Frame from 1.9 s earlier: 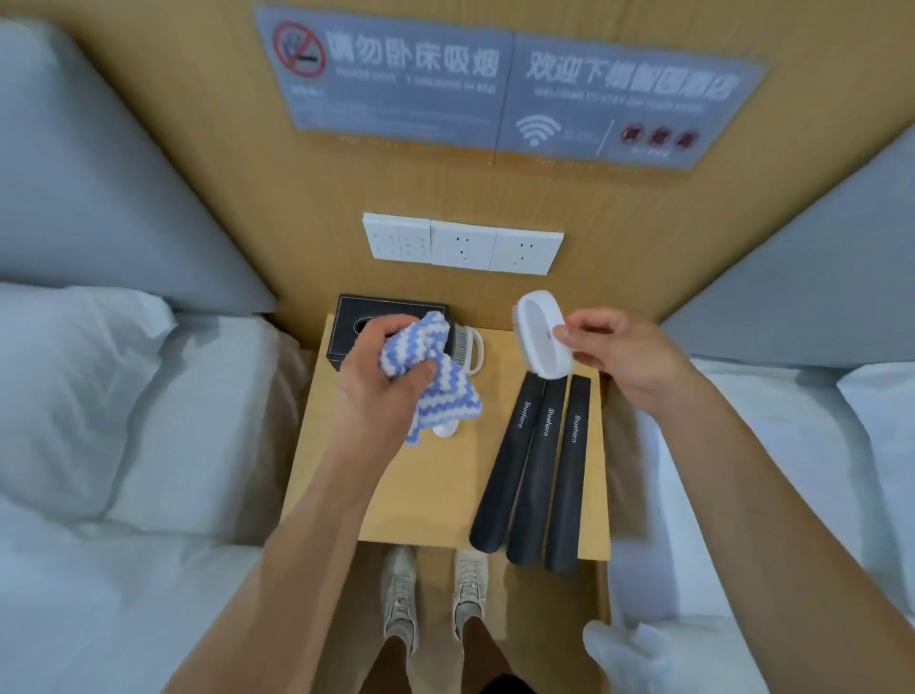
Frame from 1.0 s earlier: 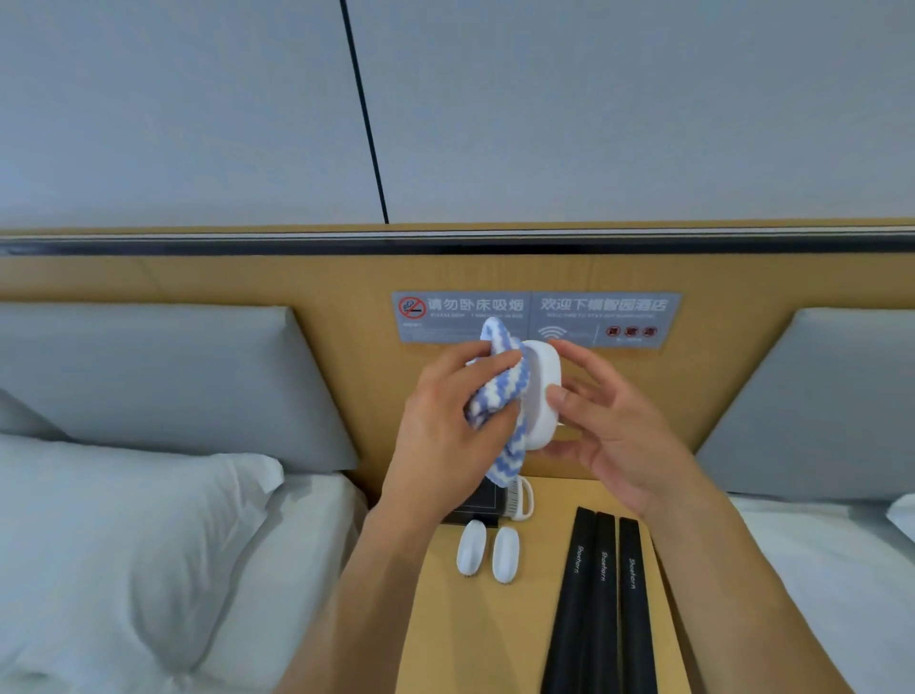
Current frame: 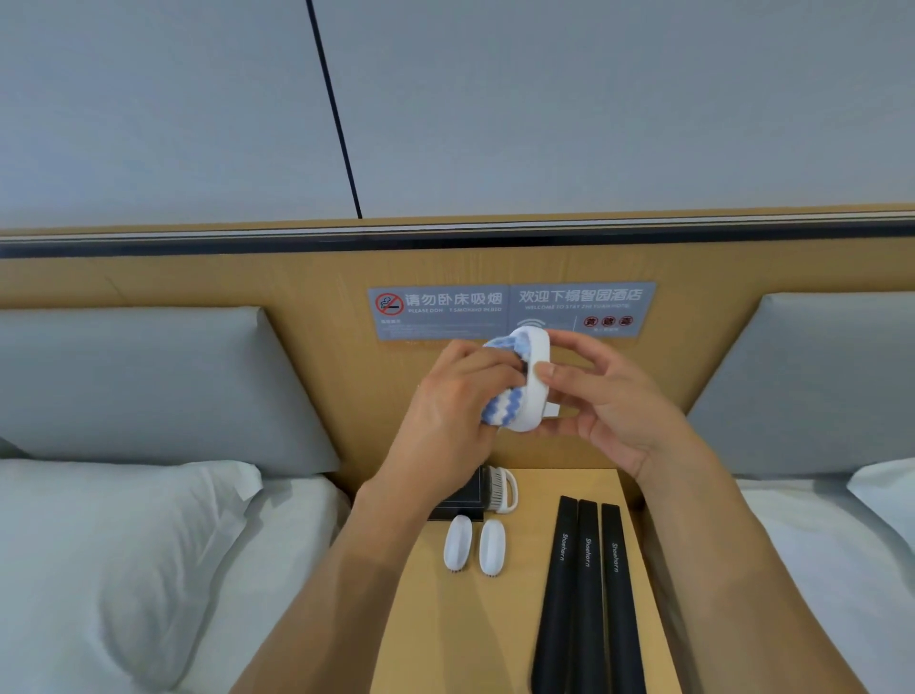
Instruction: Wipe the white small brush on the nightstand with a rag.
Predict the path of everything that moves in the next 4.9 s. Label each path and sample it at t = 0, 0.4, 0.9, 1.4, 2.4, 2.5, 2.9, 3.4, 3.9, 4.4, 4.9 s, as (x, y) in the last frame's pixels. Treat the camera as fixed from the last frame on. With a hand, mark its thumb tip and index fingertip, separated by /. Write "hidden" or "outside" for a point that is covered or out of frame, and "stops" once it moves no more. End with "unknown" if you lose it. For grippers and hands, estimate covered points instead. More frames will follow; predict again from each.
blue and white zigzag rag: (503, 389) (487, 426) (486, 418) (492, 435) (443, 400) (446, 397) (469, 404) (472, 429) (484, 418) (478, 450) (475, 450)
small white brush: (530, 379) (517, 398) (509, 410) (527, 399) (491, 426) (495, 429) (503, 406) (511, 402) (504, 393) (506, 400) (494, 387)
left hand: (493, 406)/(521, 384) (484, 443)/(501, 395) (482, 417)/(500, 398) (478, 432)/(515, 402) (452, 397)/(464, 367) (459, 394)/(468, 363) (471, 388)/(495, 394) (457, 424)/(502, 409) (472, 423)/(507, 377) (498, 454)/(504, 410) (514, 433)/(496, 406)
right hand: (536, 373)/(529, 337) (525, 391)/(513, 361) (510, 404)/(499, 372) (527, 386)/(524, 367) (504, 412)/(489, 416) (501, 428)/(483, 414) (497, 426)/(488, 380) (516, 423)/(501, 382) (506, 399)/(499, 371) (505, 412)/(493, 398) (501, 407)/(493, 376)

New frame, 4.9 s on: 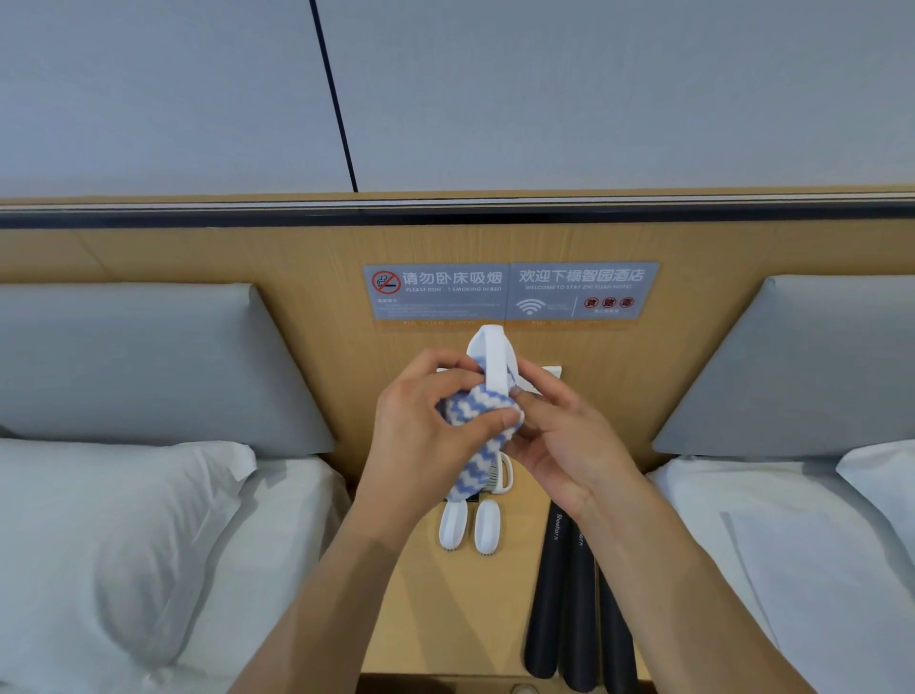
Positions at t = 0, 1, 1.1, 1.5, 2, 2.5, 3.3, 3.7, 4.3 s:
blue and white zigzag rag: (476, 429) (466, 412) (471, 411) (461, 436) (427, 433) (448, 448) (416, 515) (406, 572) (412, 585)
small white brush: (495, 366) (487, 348) (487, 347) (476, 358) (477, 402) (484, 401) (467, 553) (445, 575) (443, 572)
left hand: (517, 412)/(498, 385) (510, 412)/(484, 381) (517, 414)/(491, 381) (477, 340)/(457, 389) (448, 331)/(426, 382) (490, 435)/(474, 413) (421, 495)/(407, 482) (411, 552)/(398, 541) (418, 567)/(406, 558)
right hand: (502, 387)/(494, 355) (499, 372)/(499, 323) (501, 371)/(501, 321) (491, 382)/(483, 323) (489, 405)/(474, 350) (501, 410)/(497, 371) (483, 582)/(489, 572) (455, 607)/(463, 596) (462, 592)/(472, 588)

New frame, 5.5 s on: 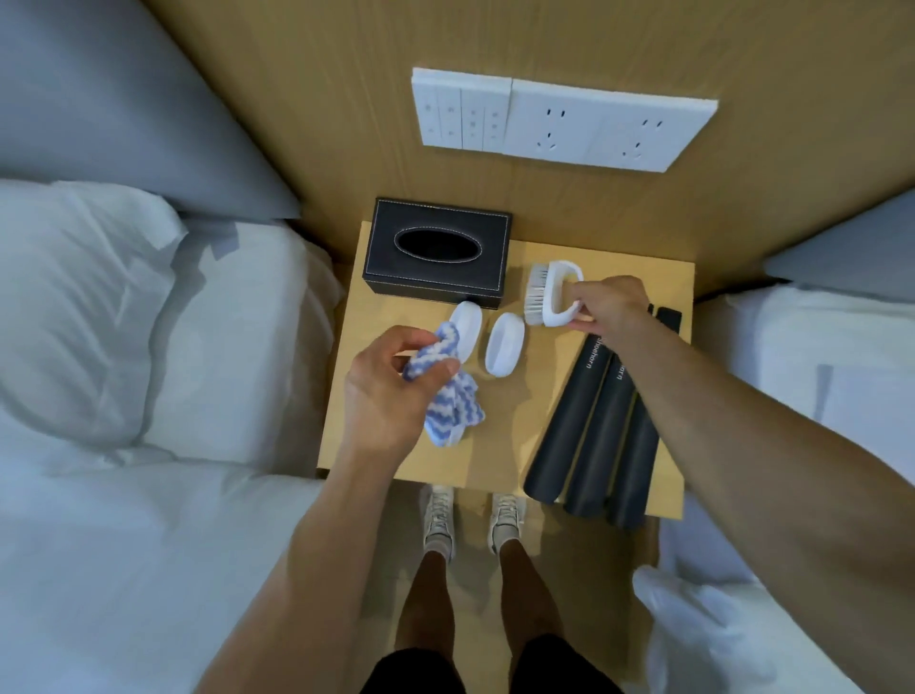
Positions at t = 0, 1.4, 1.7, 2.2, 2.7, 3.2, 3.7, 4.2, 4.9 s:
blue and white zigzag rag: (445, 386) outside (880, 108) (560, 487) (763, 374) (605, 426) (644, 283) hidden hidden
small white brush: (553, 293) (808, 183) (846, 183) (802, 249) (879, 147) (781, 173) (806, 172) (744, 397) (734, 164)
left hand: (451, 357)/(433, 343) (840, 77)/outside (878, 144)/outside unknown
right hand: (565, 299)/(576, 299) (899, 175)/outside outside unknown

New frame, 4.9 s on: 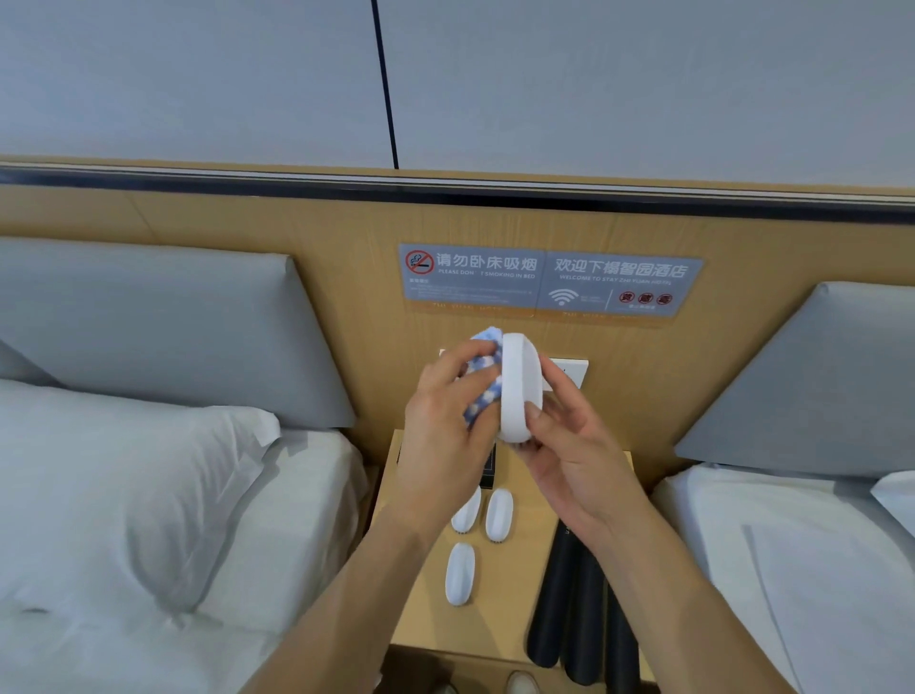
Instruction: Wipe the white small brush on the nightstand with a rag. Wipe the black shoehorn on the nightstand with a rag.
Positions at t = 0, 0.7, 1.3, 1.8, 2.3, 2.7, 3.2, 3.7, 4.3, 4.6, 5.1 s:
blue and white zigzag rag: (483, 375) (493, 408) (490, 446) (464, 430) (488, 449) (461, 441) (455, 450) (463, 461) (445, 518) (435, 536) (435, 542)
small white brush: (520, 388) (527, 387) (514, 378) (503, 397) (510, 386) (501, 403) (499, 422) (508, 449) (512, 565) (500, 575) (495, 576)
left hand: (496, 395)/(513, 369) (495, 423)/(532, 367) (528, 416)/(513, 405) (490, 358)/(484, 386) (531, 424)/(503, 415) (484, 343)/(458, 396) (495, 391)/(479, 413) (477, 442)/(475, 434) (446, 493)/(433, 486) (439, 517)/(432, 504) (437, 521)/(430, 508)
right hand: (518, 401)/(518, 348) (540, 397)/(525, 353) (524, 403)/(516, 358) (511, 421)/(510, 353) (516, 415)/(516, 361) (508, 430)/(499, 363) (508, 442)/(507, 378) (515, 466)/(517, 439) (516, 583)/(520, 576) (503, 589)/(511, 583) (512, 586)/(523, 585)

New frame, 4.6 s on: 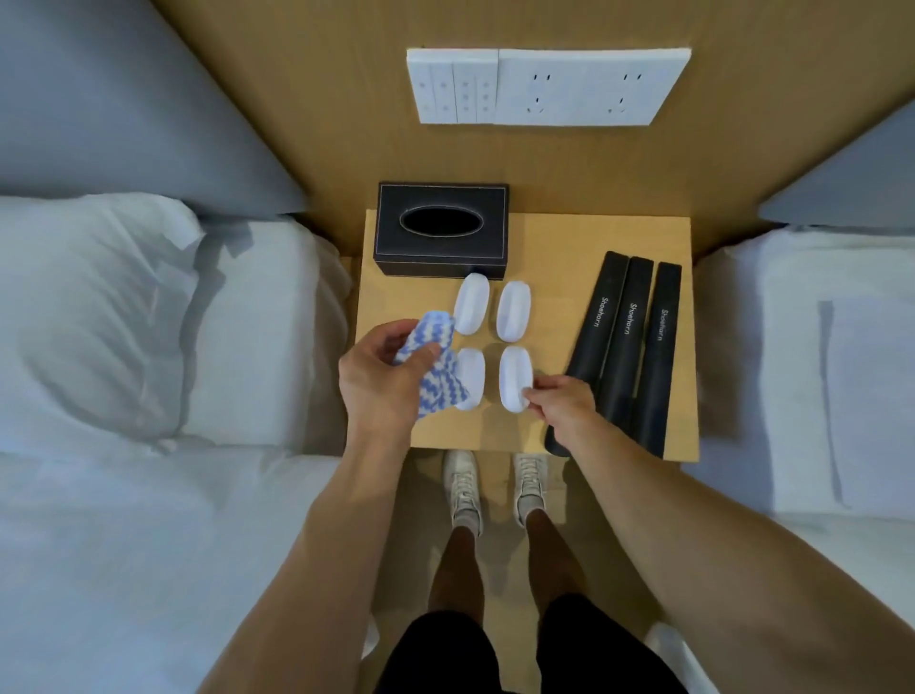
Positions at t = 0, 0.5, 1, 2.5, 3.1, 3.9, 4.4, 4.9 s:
blue and white zigzag rag: (432, 365) (432, 370) (491, 361) hidden hidden hidden hidden hidden
black shoehorn: (656, 358) (656, 358) (656, 358) outside hidden hidden hidden hidden
left hand: (435, 339)/(422, 323) (432, 343)/(421, 327) (496, 334)/(488, 316) unknown
right hand: (519, 393)/(527, 386) (529, 389)/(541, 386) (653, 411)/(679, 402) (845, 231)/outside unknown

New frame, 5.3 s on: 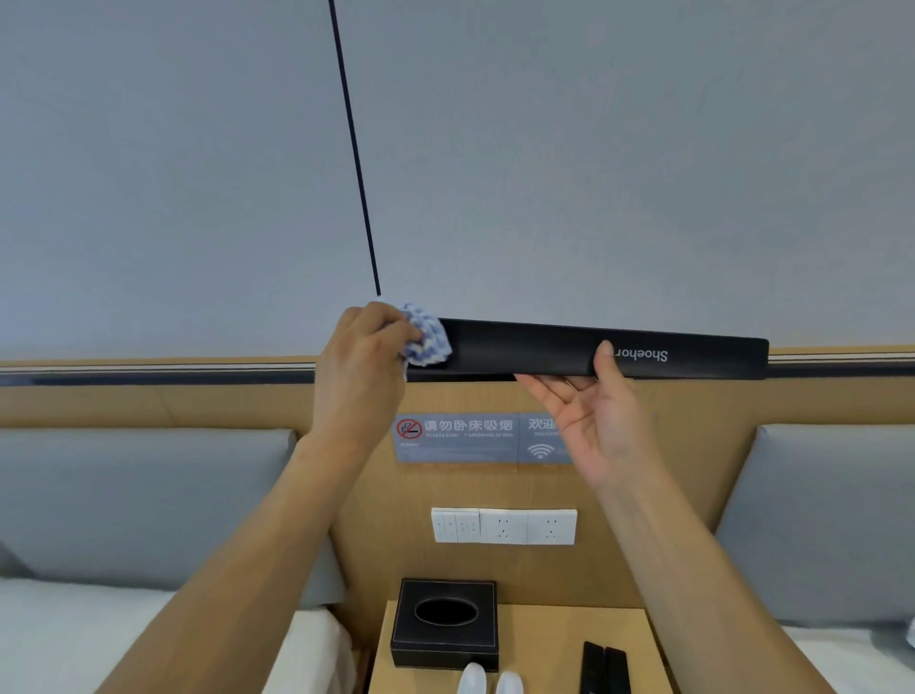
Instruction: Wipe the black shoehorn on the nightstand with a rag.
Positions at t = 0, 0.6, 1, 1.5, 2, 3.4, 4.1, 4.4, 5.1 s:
blue and white zigzag rag: (422, 336) (526, 351) (521, 363) (477, 343) (524, 352) (535, 334) (561, 349) (537, 436) (538, 572)
black shoehorn: (565, 349) (566, 350) (583, 374) (536, 398) (539, 376) (524, 411) (546, 402) (571, 469) outside
left hand: (389, 356)/(408, 344) (503, 368)/(519, 355) (488, 372)/(505, 354) (455, 363)/(465, 346) (493, 384)/(512, 353) (506, 342)/(527, 334) (526, 368)/(552, 363) (511, 440)/(532, 442) (519, 576)/(535, 562)
right hand: (594, 342)/(559, 339) (564, 346)/(543, 315) (544, 381)/(554, 360) (515, 399)/(515, 403) (534, 383)/(509, 367) (518, 433)/(506, 400) (546, 414)/(532, 387) (570, 468)/(554, 441) outside/(653, 679)

